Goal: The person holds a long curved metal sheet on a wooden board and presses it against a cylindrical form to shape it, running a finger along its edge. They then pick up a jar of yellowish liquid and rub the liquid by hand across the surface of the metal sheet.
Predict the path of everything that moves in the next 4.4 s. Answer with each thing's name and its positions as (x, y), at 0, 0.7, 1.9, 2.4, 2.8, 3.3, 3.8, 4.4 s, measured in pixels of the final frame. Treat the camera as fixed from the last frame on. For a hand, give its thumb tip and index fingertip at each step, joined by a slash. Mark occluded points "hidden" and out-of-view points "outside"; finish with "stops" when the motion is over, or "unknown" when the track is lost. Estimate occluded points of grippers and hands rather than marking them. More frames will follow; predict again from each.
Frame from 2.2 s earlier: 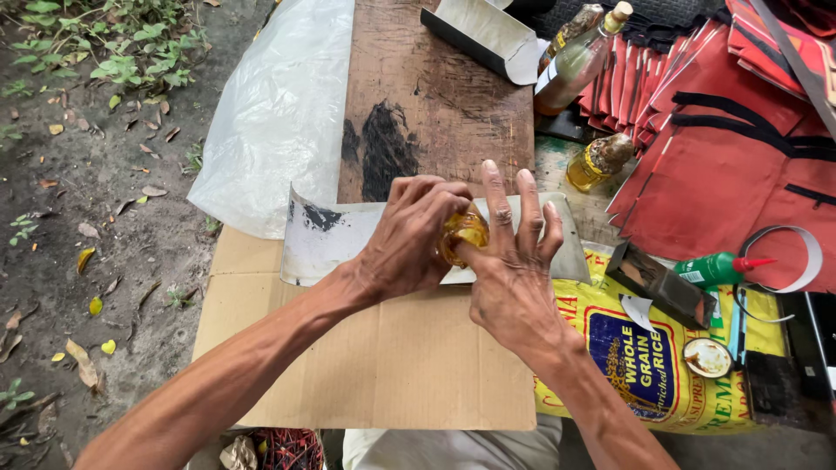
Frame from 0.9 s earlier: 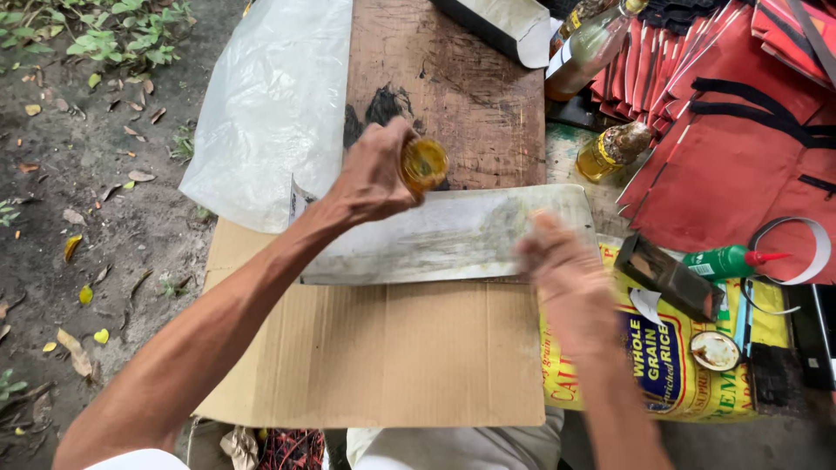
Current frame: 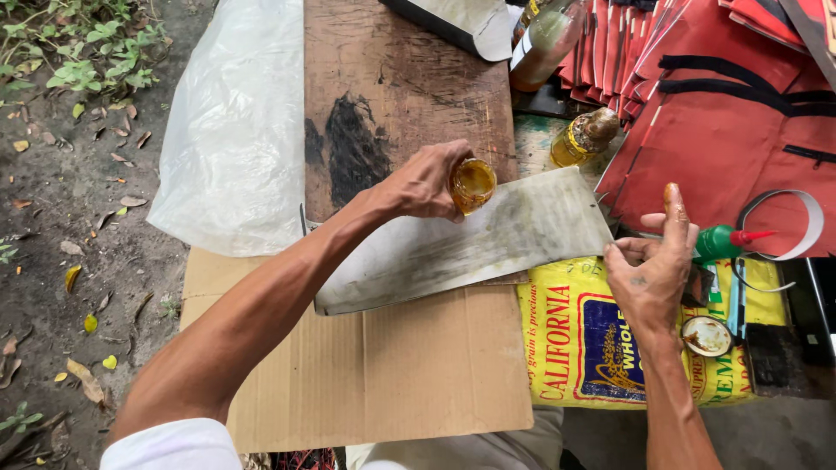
small open glass jar of yellow liquid: (472, 184) (472, 181) (389, 214) (393, 213) (392, 212) (361, 228) (348, 237) (342, 236)
left hand: (455, 213)/(461, 171) (452, 208)/(459, 169) (383, 229)/(383, 197) (384, 229)/(385, 194) (386, 228)/(388, 193) (353, 243)/(360, 209) (349, 249)/(347, 215) (347, 257)/(344, 218)
right hand: (617, 247)/(683, 188) (482, 281)/(501, 218) (463, 271)/(466, 205) (493, 254)/(498, 196) (478, 278)/(475, 218) (441, 281)/(418, 217) (477, 266)/(437, 211) (534, 270)/(495, 218)

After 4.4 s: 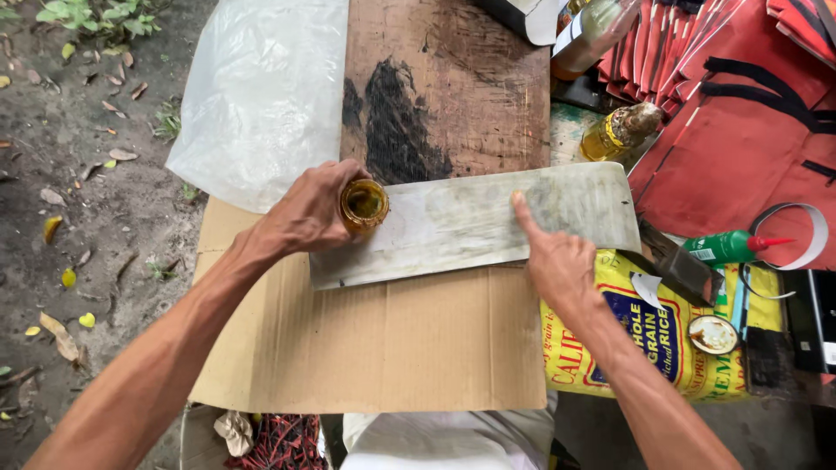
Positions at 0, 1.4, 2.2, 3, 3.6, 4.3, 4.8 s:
small open glass jar of yellow liquid: (363, 206) (366, 205) (364, 205) (365, 204) (454, 217) (492, 217) (495, 214)
long curved grey metal sheet: (475, 225) (473, 222) (472, 221) (497, 224) (609, 227) stops
left hand: (366, 228)/(367, 188) (371, 222)/(365, 188) (367, 223)/(363, 190) (372, 228)/(375, 186) (428, 224)/(465, 186) (457, 231)/(506, 183) (459, 221)/(504, 177)
right hand: (544, 260)/(512, 206) (491, 247)/(467, 189) (489, 218)/(464, 200) (641, 223)/(691, 160) (634, 273)/(624, 238) (534, 264)/(500, 235) (523, 260)/(492, 231)

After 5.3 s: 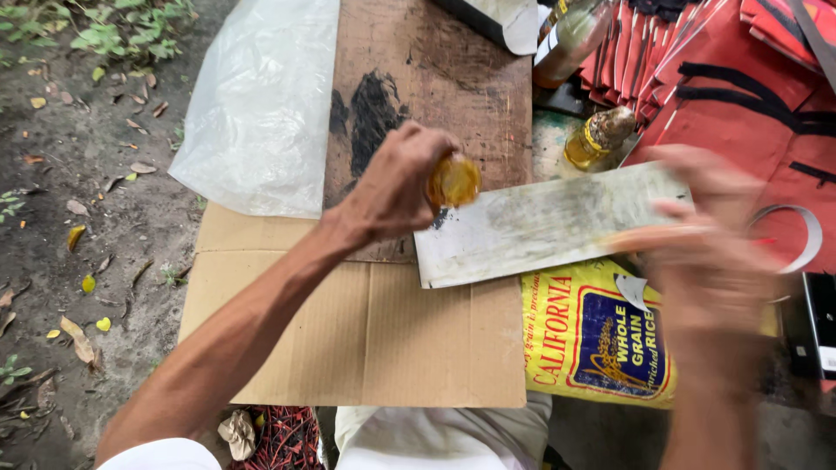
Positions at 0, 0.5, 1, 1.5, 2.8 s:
small open glass jar of yellow liquid: (452, 181) (412, 197) stops
left hand: (443, 196)/(458, 149) (416, 230)/(415, 183) (415, 229)/(409, 182) stops
right hand: (630, 243)/(603, 237) (494, 300)/(513, 235) (458, 300)/(469, 237) (480, 282)/(484, 237) (498, 310)/(460, 251)

